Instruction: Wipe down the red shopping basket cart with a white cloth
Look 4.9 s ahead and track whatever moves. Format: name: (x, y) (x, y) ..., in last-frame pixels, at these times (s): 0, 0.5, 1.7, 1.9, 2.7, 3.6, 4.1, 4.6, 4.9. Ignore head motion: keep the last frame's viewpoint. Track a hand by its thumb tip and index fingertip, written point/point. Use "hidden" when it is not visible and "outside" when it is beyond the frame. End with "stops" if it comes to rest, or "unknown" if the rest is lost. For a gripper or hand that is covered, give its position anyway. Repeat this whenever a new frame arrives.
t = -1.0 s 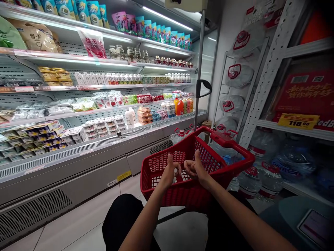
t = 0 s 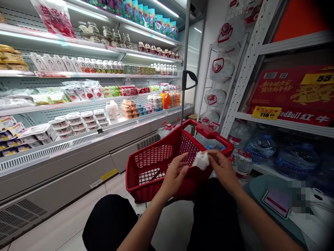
red shopping basket cart: (170, 166) (170, 166) (170, 166) (170, 166) (170, 166) (168, 156) (162, 149) (162, 145) (163, 144)
white cloth: (201, 160) (186, 167) (184, 172) (184, 168) (187, 183) (209, 138) (192, 138) (184, 145) (188, 139)
left hand: (186, 167)/(187, 156) (179, 155)/(177, 161) (176, 160)/(170, 153) (162, 152)/(175, 156) (175, 170)/(180, 176) (168, 168)/(167, 162) (172, 165)/(169, 156) (167, 167)/(165, 153) (161, 171)/(160, 161)
right hand: (207, 154)/(204, 153) (199, 163)/(199, 166) (190, 161)/(185, 159) (194, 158)/(189, 155) (196, 172)/(183, 174) (203, 147)/(199, 137) (189, 147)/(182, 140) (183, 153)/(175, 145) (184, 148)/(179, 140)

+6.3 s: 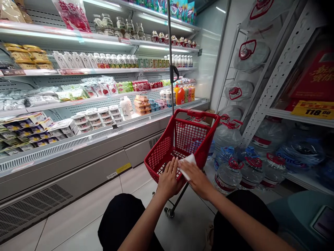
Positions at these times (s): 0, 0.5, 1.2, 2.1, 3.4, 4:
red shopping basket cart: (179, 149) (175, 151) (175, 150) (173, 155) (160, 147) (163, 146)
white cloth: (187, 165) (197, 149) (191, 156) (191, 146) (190, 159) (188, 161)
left hand: (180, 178)/(177, 159) (179, 181)/(175, 162) (173, 189)/(170, 160) (174, 195)/(173, 172) (171, 180)/(170, 160) (176, 173)/(174, 154)
right hand: (188, 175)/(180, 163) (192, 160)/(187, 149) (187, 167)/(182, 156) (189, 155)/(184, 147) (190, 168)/(184, 158) (188, 168)/(183, 158)

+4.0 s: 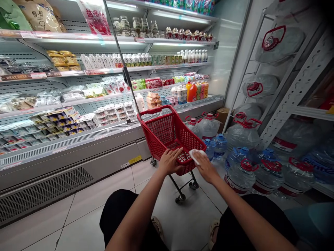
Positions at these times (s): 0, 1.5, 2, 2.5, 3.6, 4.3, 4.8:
red shopping basket cart: (171, 139) (179, 143) (182, 145) (184, 146) (178, 142) (182, 145) (179, 144)
white cloth: (195, 155) (182, 156) (191, 146) (180, 149) (192, 153) (192, 176) (196, 174)
left hand: (182, 166)/(182, 148) (170, 155)/(174, 140) (162, 145)/(157, 131) (159, 152)/(158, 132) (180, 159)/(181, 143) (178, 157)/(176, 144) (172, 152)/(171, 142)
right hand: (195, 163)/(191, 152) (181, 167)/(177, 153) (185, 151)/(184, 141) (181, 154)/(176, 142) (192, 156)/(189, 149) (196, 183)/(186, 168) (200, 181)/(189, 169)

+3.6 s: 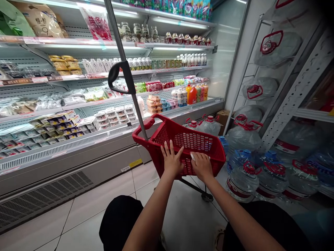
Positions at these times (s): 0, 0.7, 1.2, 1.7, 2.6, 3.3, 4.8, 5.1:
red shopping basket cart: (180, 145) (184, 147) (181, 147) (180, 148) (180, 147) (183, 149) stops
white cloth: (194, 156) (195, 180) (199, 178) (198, 166) (190, 155) (207, 143) (224, 134) (204, 147)
left hand: (182, 163)/(183, 146) (180, 160)/(178, 147) (174, 155)/(173, 145) (186, 171)/(183, 155) (176, 170)/(170, 153) (176, 169)/(173, 156) (203, 165)/(198, 149) (197, 163)/(194, 149)
right hand: (194, 159)/(191, 152) (199, 187)/(189, 172) (203, 185)/(192, 173) (212, 177)/(194, 170) (192, 163)/(183, 156) (208, 153)/(200, 143) (224, 148)/(217, 136) (211, 159)/(200, 148)

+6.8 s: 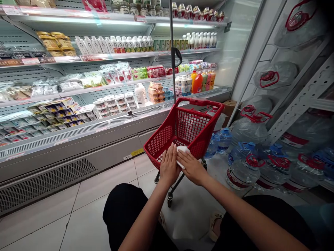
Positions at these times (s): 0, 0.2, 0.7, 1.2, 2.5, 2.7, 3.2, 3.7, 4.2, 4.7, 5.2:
red shopping basket cart: (182, 135) (180, 135) (180, 134) (182, 134) (186, 135) (185, 135) (178, 136) (178, 139) (183, 140) (188, 142) (188, 141)
white cloth: (183, 153) (184, 150) (186, 159) (199, 155) (195, 163) (197, 162) (193, 162) (210, 159) (209, 154) (185, 146) (185, 146)
left hand: (179, 162)/(176, 146) (178, 172)/(176, 149) (183, 164)/(179, 145) (180, 163)/(179, 146) (183, 164)/(181, 144) (183, 165)/(180, 146) (191, 171)/(190, 151) (179, 155)/(178, 139) (171, 149)/(170, 136) (176, 153)/(179, 137) (174, 152)/(178, 135)
right hand: (183, 164)/(175, 152) (189, 161)/(179, 150) (192, 172)/(180, 160) (197, 169)/(192, 154) (199, 174)/(191, 160) (202, 173)/(192, 159) (195, 171)/(193, 155) (207, 165)/(206, 150) (209, 160)/(206, 146) (185, 155)/(181, 141) (186, 153)/(181, 140)

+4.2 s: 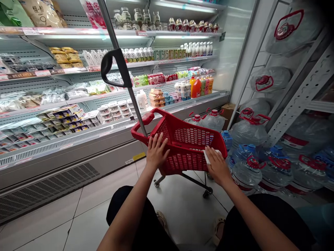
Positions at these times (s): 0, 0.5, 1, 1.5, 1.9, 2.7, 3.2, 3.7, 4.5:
red shopping basket cart: (183, 143) (187, 144) (188, 144) (189, 143) (191, 144) (188, 142) (185, 141) (179, 140) (175, 138)
white cloth: (208, 155) (185, 148) (185, 148) (183, 148) (185, 150) (211, 154) (200, 153) (193, 165) (198, 169)
left hand: (171, 151)/(171, 139) (177, 155)/(179, 140) (174, 154)/(178, 138) (166, 151)/(168, 135) (167, 152)/(171, 136) (171, 151)/(172, 134) (185, 159)/(184, 142) (190, 153)/(181, 143) (192, 162)/(185, 148)
right hand: (209, 162)/(205, 148) (185, 157)/(181, 143) (186, 155)/(181, 142) (185, 155)/(179, 142) (188, 156)/(182, 142) (213, 159)/(207, 146) (201, 156)/(197, 146) (200, 178)/(192, 162) (203, 171)/(192, 162)

